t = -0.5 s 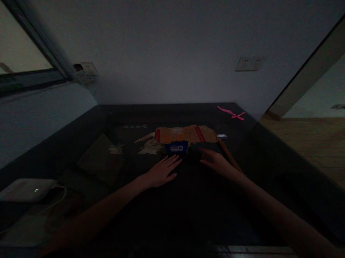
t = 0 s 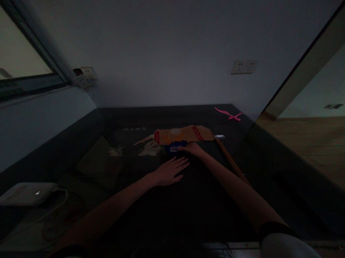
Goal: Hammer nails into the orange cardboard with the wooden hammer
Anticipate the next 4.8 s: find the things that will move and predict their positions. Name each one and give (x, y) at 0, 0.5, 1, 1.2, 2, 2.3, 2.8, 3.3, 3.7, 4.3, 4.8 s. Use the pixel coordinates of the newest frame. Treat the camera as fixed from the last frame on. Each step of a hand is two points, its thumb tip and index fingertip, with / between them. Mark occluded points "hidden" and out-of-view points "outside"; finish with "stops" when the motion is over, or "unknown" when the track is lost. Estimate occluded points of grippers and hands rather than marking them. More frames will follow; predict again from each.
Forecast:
wooden-handled hammer: (227, 155) (227, 155) (227, 155) (227, 155) (227, 155) (227, 155) (227, 155) (227, 155) (227, 155) (234, 160) (234, 160)
orange cardboard: (184, 135) (192, 147) (195, 150) stops
small blue box: (176, 148) (185, 161) (185, 163) stops
thin metal nail: hidden hidden hidden hidden (164, 175) (164, 174) (168, 180) (175, 139) (176, 141) stops
left hand: (183, 178)/(191, 165) (188, 200)/(197, 181) (175, 183)/(180, 176) (164, 189)/(165, 184) (158, 177)/(159, 178) (159, 174)/(160, 174) (166, 180)/(167, 182) (174, 139)/(174, 135) (173, 140)/(174, 138) (174, 141)/(175, 138) (174, 143)/(175, 140)
right hand: (178, 143)/(178, 140) (186, 161)/(185, 152) (189, 166)/(187, 155) (197, 172)/(197, 159) (198, 181)/(195, 182) (198, 182)/(194, 181) (205, 180)/(199, 178) (216, 171)/(214, 174) (230, 163)/(231, 163) (231, 164)/(233, 160) (228, 161)/(227, 159)

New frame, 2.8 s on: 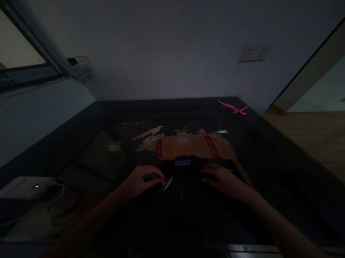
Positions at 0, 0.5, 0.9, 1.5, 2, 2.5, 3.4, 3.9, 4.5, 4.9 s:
wooden-handled hammer: (237, 163) (237, 163) (237, 163) (237, 160) (236, 161) (233, 148) hidden (176, 125) (171, 131) (174, 141)
thin metal nail: (164, 179) (173, 136) (174, 138) (173, 138) (174, 139) (174, 140) (173, 142) (173, 140) (172, 141) (172, 143)
left hand: (162, 180)/(163, 181) (172, 136)/(171, 132) (171, 137)/(171, 134) (172, 138)/(172, 134) (172, 140)/(173, 136) (172, 140)/(173, 138) stops
right hand: (203, 179)/(197, 177) (216, 170)/(213, 172) (231, 161)/(233, 160) (233, 162)/(235, 158) (229, 159)/(229, 156) (236, 154)/(234, 147) (210, 164)/(201, 139) (213, 152)/(209, 143) (210, 152)/(208, 146) (214, 151)/(209, 142)

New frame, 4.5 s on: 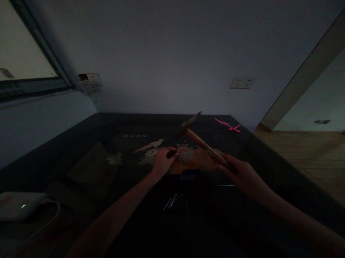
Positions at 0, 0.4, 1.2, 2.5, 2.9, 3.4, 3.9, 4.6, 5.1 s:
wooden-handled hammer: (204, 146) (201, 153) (205, 151) (204, 153) stops

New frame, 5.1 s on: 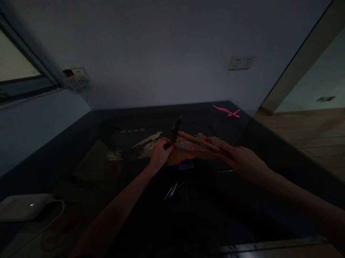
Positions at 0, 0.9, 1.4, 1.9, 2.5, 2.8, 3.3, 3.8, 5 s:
wooden-handled hammer: (199, 143) (208, 148) (207, 146) (216, 150) (216, 150) (218, 149) (217, 147) (216, 148) (201, 142)
thin metal nail: hidden (168, 192) (168, 192) (167, 188) (165, 184) (164, 179) (174, 139) (178, 140) (177, 144)
left hand: (173, 145)/(172, 146) (175, 145)/(174, 146) (175, 145)/(174, 146) (173, 181)/(174, 180) (157, 188)/(160, 190) (159, 180)/(162, 181) (173, 141)/(172, 134) (177, 141)/(176, 139) (177, 144)/(177, 144)
right hand: (217, 154)/(212, 148) (220, 164)/(221, 169) (217, 163)/(219, 168) (223, 170)/(224, 174) (224, 172)/(224, 175) (223, 171)/(223, 172) (223, 170)/(224, 173) (222, 171)/(223, 173) (219, 163)/(210, 153)

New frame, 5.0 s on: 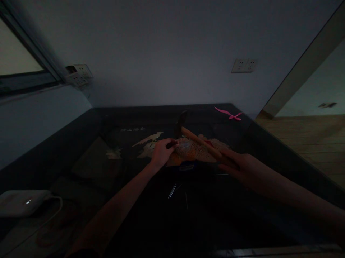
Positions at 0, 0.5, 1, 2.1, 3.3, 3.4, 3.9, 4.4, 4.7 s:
wooden-handled hammer: (203, 144) (204, 146) (203, 149) stops
right hand: (220, 166)/(210, 155) (220, 168)/(212, 162) (220, 170)/(212, 163) (221, 171)/(214, 167) (222, 172)/(215, 166) (222, 172)/(216, 166) (221, 172)/(215, 168) stops

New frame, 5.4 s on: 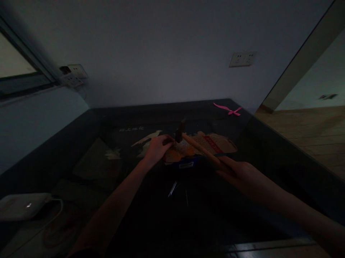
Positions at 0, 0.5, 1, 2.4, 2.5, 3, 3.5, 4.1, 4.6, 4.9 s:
wooden-handled hammer: (202, 148) (202, 145) (200, 147) (223, 151) (227, 151) (228, 153) (224, 153) (220, 151) (202, 143) (203, 143)
thin metal nail: (187, 198) (187, 198) (187, 198) (187, 198) (187, 198) (181, 164) (177, 136) (180, 142) (177, 147) (176, 146)
left hand: (173, 143)/(175, 143) (175, 144)/(176, 143) (176, 144)/(177, 143) (187, 172)/(190, 170) (189, 192)/(195, 193) (194, 198)/(193, 199) (176, 137)/(176, 136) (179, 142)/(180, 141) stops
right hand: (220, 171)/(216, 170) (221, 168)/(215, 164) (219, 169)/(214, 167) (225, 179)/(221, 171) (226, 179)/(222, 171) (230, 179)/(225, 173) (227, 178)/(223, 172) (225, 175)/(221, 169) (221, 164)/(212, 157) (223, 165)/(214, 159)

